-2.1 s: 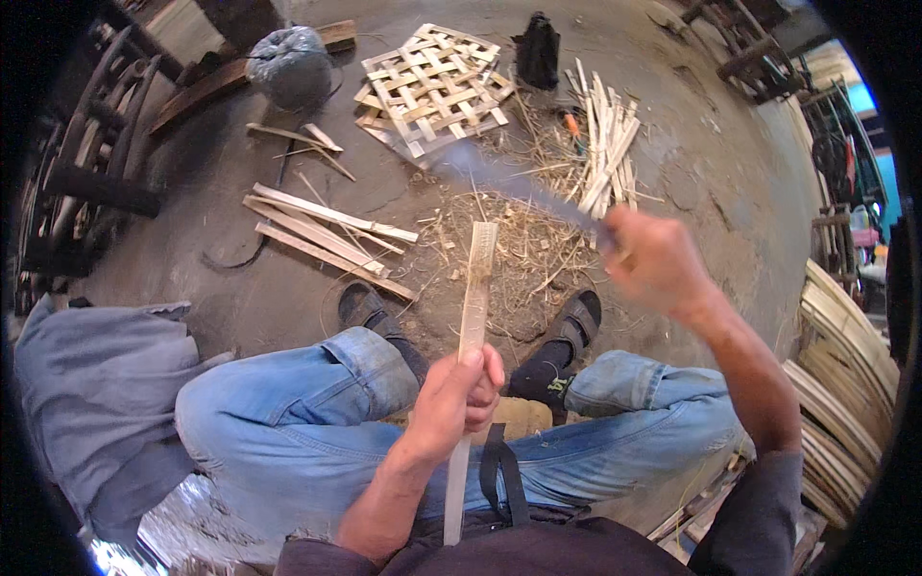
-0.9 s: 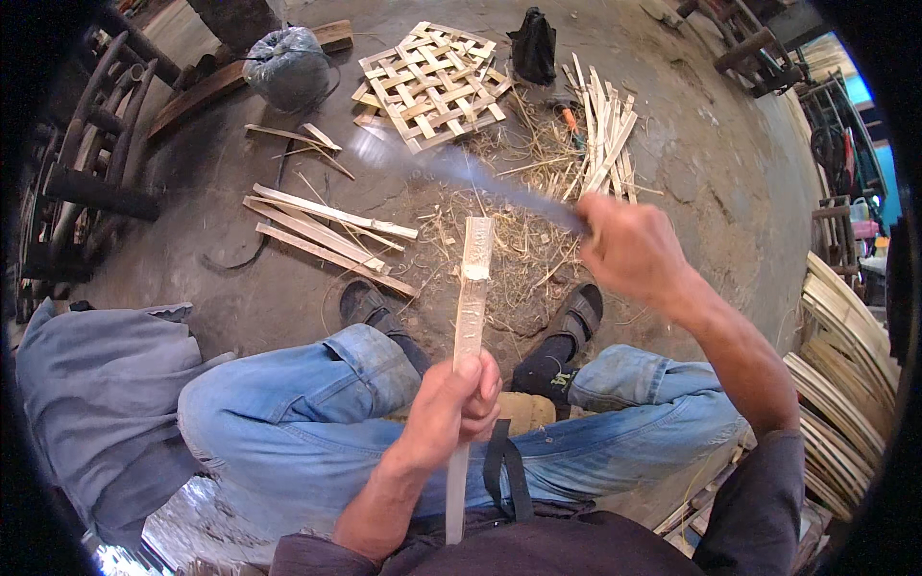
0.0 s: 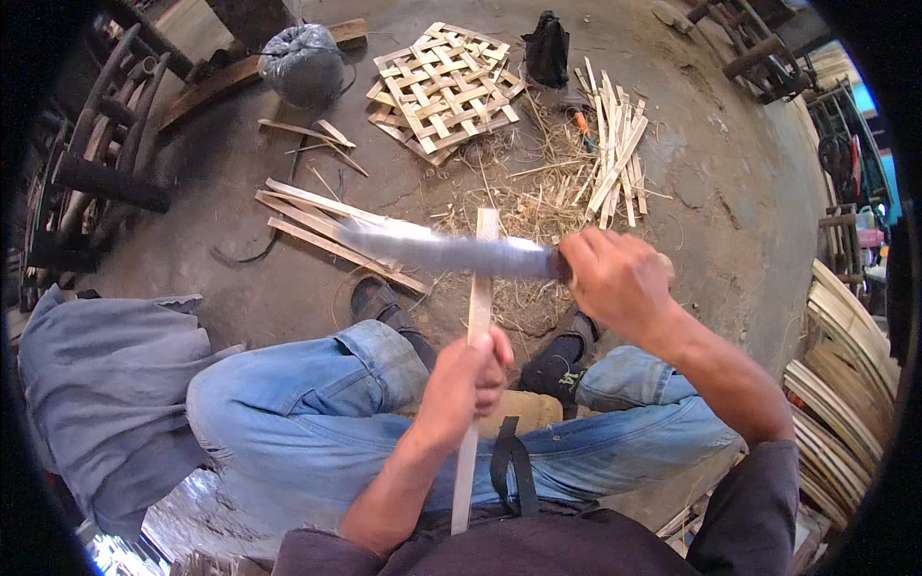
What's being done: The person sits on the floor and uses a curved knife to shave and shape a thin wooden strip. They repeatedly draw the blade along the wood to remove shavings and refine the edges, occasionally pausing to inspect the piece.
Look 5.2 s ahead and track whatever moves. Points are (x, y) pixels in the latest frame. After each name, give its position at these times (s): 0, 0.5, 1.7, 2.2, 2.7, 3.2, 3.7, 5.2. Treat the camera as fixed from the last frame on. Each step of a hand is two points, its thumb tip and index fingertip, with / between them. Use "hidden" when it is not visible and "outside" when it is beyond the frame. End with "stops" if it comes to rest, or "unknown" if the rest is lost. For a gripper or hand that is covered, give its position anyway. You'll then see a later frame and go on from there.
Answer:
curved knife with wooden handle: (487, 256) (584, 244) (526, 251) (407, 314) (422, 311) (421, 309) (420, 304) (417, 296)
thin bamboo strip: (475, 357) (469, 252) (447, 276) stops
left hand: (481, 322)/(507, 356) (486, 226)/(485, 215) (388, 289)/(389, 284) (392, 293)/(375, 298) (407, 291)/(387, 284) (409, 296)/(387, 295) (401, 296)/(381, 289) (412, 304)/(389, 297)
right hand: (583, 245)/(586, 236) (553, 278)/(559, 276) (548, 323)/(560, 295) (475, 406)/(483, 371) (483, 397)/(496, 363) (484, 396)/(499, 365) (484, 387)/(497, 358) (481, 384)/(498, 357)

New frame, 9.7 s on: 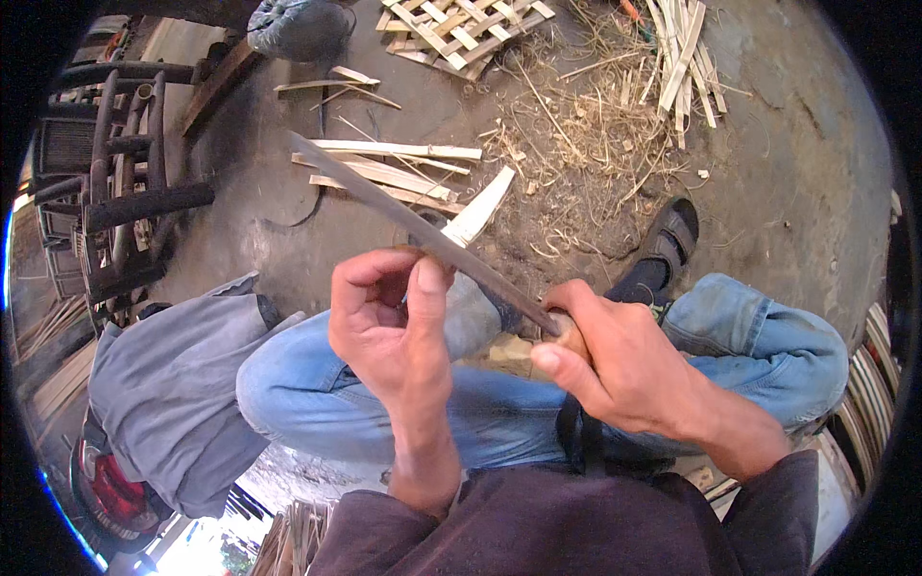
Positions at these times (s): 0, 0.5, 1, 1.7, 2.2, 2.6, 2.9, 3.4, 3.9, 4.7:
curved knife with wooden handle: (442, 246) (451, 244) (473, 229) (455, 252) (446, 238) (440, 244) (468, 243) (455, 242) (455, 243) (468, 233)
left hand: (428, 264)/(400, 260) (437, 262)/(408, 255) (431, 254)/(402, 249) (435, 266)/(407, 260) (438, 270)/(409, 259) (444, 267)/(412, 261) (443, 268)/(414, 260) (447, 270)/(417, 262) (446, 272)/(415, 265) (435, 273)/(405, 271)
right hand: (534, 357)/(559, 311) (538, 350)/(562, 307) (546, 327)/(568, 292) (539, 349)/(563, 309) (547, 355)/(553, 318) (538, 351)/(560, 310) (542, 338)/(567, 299) (543, 340)/(565, 298) (540, 339)/(563, 301) (530, 345)/(557, 305)

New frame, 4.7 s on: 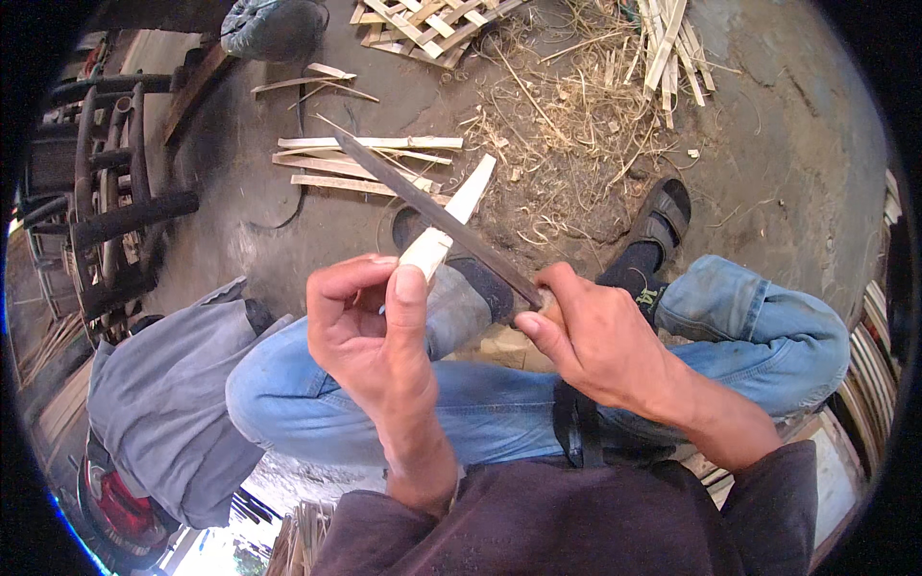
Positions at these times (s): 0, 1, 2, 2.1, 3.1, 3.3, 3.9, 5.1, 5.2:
curved knife with wooden handle: (448, 226) (401, 257) (453, 243) (442, 252) (414, 255) (463, 226) (422, 258) (456, 242) (410, 270)
left hand: (411, 272)/(380, 272) (394, 270)/(372, 271) (392, 277)/(369, 276) (391, 275)/(368, 274) (386, 281)/(367, 278) (397, 278)/(372, 272) (389, 282)/(367, 275) (399, 279)/(372, 275) (401, 281)/(374, 274)
right hand: (518, 341)/(545, 297) (507, 349)/(533, 305) (517, 323)/(543, 307) (517, 329)/(542, 308) (507, 334)/(541, 302) (515, 321)/(547, 300) (515, 341)/(541, 304) (517, 331)/(553, 301) (519, 347)/(554, 311)

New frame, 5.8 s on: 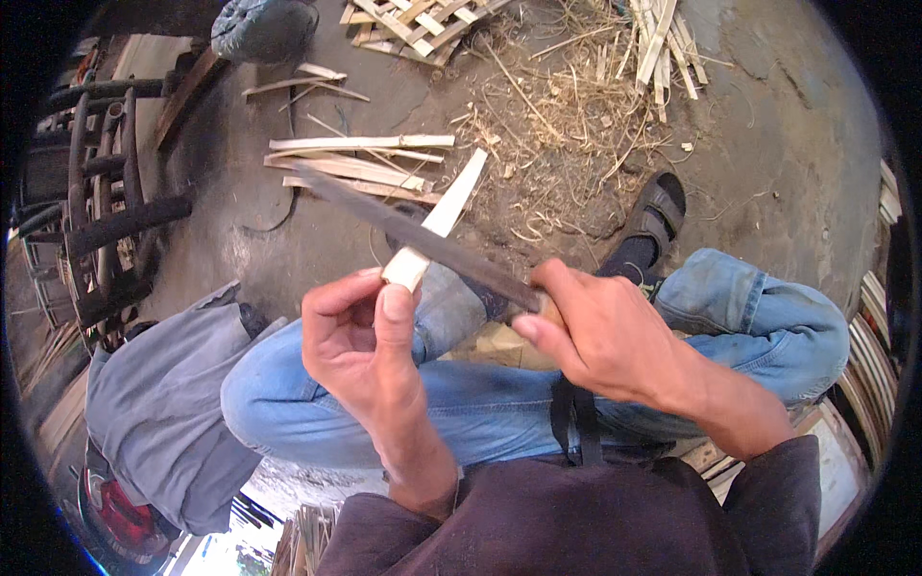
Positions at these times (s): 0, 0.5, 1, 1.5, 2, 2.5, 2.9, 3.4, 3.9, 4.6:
curved knife with wooden handle: (435, 248) (413, 250) (414, 247) (434, 254) (380, 268) (419, 248) (402, 285) (438, 279) (438, 284) (452, 273)
left hand: (390, 276)/(362, 270) (392, 280)/(362, 274) (395, 279)/(365, 272) (388, 276)/(362, 272) (377, 277)/(352, 269) (375, 280)/(351, 275) (383, 291)/(354, 285) (397, 314)/(368, 307) (402, 328)/(373, 320) (400, 336)/(372, 330)
right hand: (516, 324)/(548, 293) (505, 341)/(543, 304) (504, 323)/(529, 280) (515, 327)/(547, 298) (487, 344)/(527, 308) (505, 325)/(536, 297) (517, 342)/(548, 306) (529, 348)/(562, 319) (525, 363)/(555, 330) (536, 349)/(556, 317)

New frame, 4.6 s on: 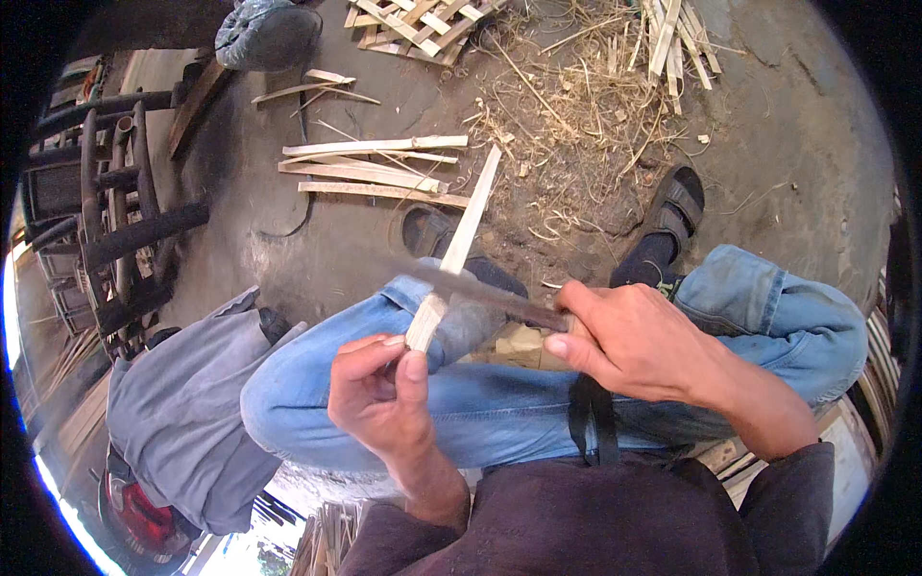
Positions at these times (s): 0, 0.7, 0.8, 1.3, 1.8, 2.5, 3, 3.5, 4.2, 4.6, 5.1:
curved knife with wooden handle: (468, 288) (457, 298) (432, 332) (452, 273) (425, 316) (441, 296) (413, 300) (405, 272) (404, 276) (388, 296) (422, 240)
thin bamboo strip: (460, 245) (462, 249) (461, 250) (444, 242) (441, 237) (435, 239) (422, 232) (413, 232) stops
left hand: (417, 353)/(390, 346) (423, 356)/(393, 347) (423, 356)/(394, 346) (382, 337)/(367, 325) (370, 332)/(356, 319) (363, 327)/(356, 320) (350, 319)/(356, 325) (339, 317)/(351, 322) (333, 318)/(338, 315) stops
right hand: (552, 364)/(573, 329) (542, 371)/(575, 342) (541, 370)/(574, 341) (532, 341)/(563, 319) (505, 378)/(536, 343) (521, 360)/(549, 328) (481, 366)/(509, 330) (465, 354)/(490, 320) (456, 353)/(481, 324) (444, 367)/(466, 335) (460, 328)/(482, 306)

